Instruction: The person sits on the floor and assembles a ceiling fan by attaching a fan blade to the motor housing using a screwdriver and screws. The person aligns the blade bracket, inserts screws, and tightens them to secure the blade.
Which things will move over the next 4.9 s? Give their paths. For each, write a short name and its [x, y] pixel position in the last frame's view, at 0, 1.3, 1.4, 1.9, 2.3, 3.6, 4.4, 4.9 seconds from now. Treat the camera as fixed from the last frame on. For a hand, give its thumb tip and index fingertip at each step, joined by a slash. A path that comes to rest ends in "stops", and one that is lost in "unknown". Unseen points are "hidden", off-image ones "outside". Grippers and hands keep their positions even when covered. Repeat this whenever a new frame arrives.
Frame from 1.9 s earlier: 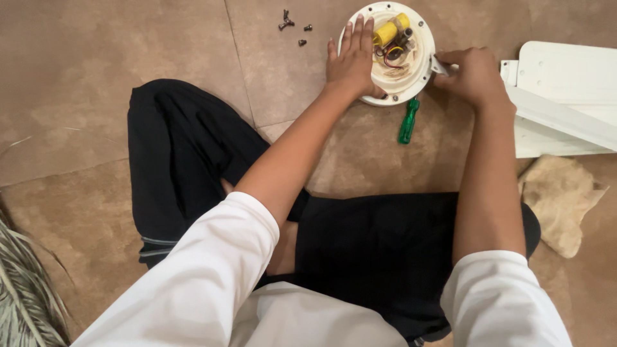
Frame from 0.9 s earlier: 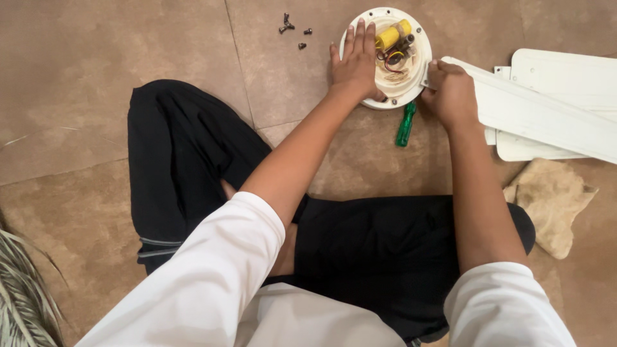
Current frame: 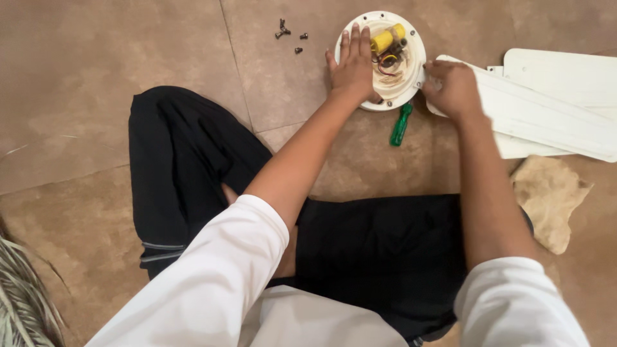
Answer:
white fan blade: [528, 111] [512, 111] [513, 112] [522, 110] stops
green-handled screwdriver: [402, 120] [402, 120] [402, 120] [404, 114] [413, 113] [588, 34] [536, 55] [515, 50]
left hand: [378, 103]/[365, 28] [378, 101]/[359, 27] [378, 102]/[359, 27] [378, 102]/[359, 28] [377, 101]/[358, 27] [381, 96]/[362, 19] stops
right hand: [423, 82]/[425, 66] [472, 121]/[475, 117] [474, 120]/[470, 119] [390, 131]/[416, 127] [401, 132]/[427, 117] [615, 27]/outside [556, 63]/[579, 34] [533, 54]/[558, 31]

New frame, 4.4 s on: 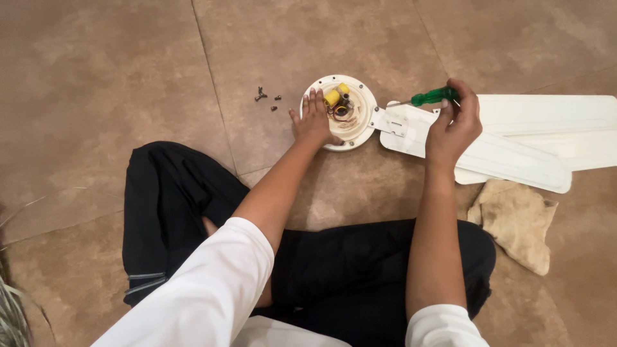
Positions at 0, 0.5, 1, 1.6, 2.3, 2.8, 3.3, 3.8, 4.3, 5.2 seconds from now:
green-handled screwdriver: [424, 98] [413, 97] [419, 98] [419, 98] [413, 93] [410, 88] [408, 96] [406, 95] [404, 102] [411, 96]
right hand: [448, 103]/[452, 82] [434, 100]/[442, 82] [439, 93]/[453, 86] [439, 92]/[453, 86] [433, 81]/[440, 72] [436, 67]/[438, 65] [424, 84]/[434, 81] [426, 81]/[426, 66] [411, 81]/[432, 86] [436, 90]/[436, 75]

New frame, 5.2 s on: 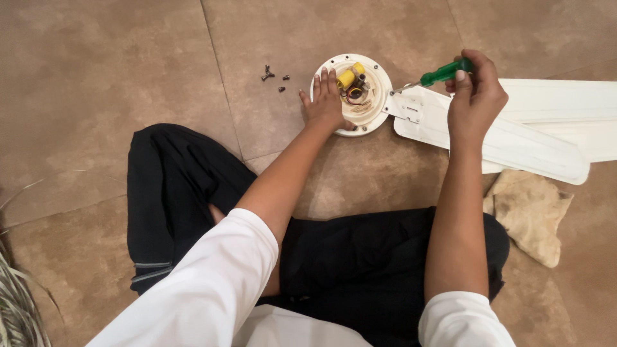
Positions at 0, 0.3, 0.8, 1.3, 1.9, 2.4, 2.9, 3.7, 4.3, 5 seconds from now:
green-handled screwdriver: [434, 77] [428, 79] [424, 80] [429, 82] [425, 79] [430, 79] [434, 79] [429, 79] [439, 80] [484, 111]
right hand: [463, 70]/[464, 53] [450, 74]/[459, 55] [433, 70]/[445, 61] [445, 67]/[463, 67] [437, 69]/[451, 57] [451, 73]/[456, 59] [460, 71]/[464, 58] [450, 70]/[453, 58] [467, 66]/[478, 62] [550, 86]/[535, 84]

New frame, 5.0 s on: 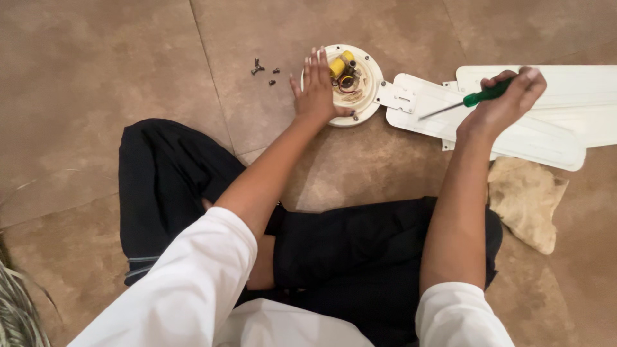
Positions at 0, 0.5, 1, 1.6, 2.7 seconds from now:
green-handled screwdriver: [472, 99] [425, 133] [416, 149] [415, 151] [465, 99]
left hand: [352, 116]/[321, 51] [372, 129]/[380, 97] [370, 121]/[378, 97] [372, 122]/[377, 101] [378, 120]/[380, 102]
right hand: [537, 71]/[523, 71] [459, 108]/[458, 109] [448, 127]/[448, 128] [446, 127]/[446, 128] [522, 73]/[500, 80]

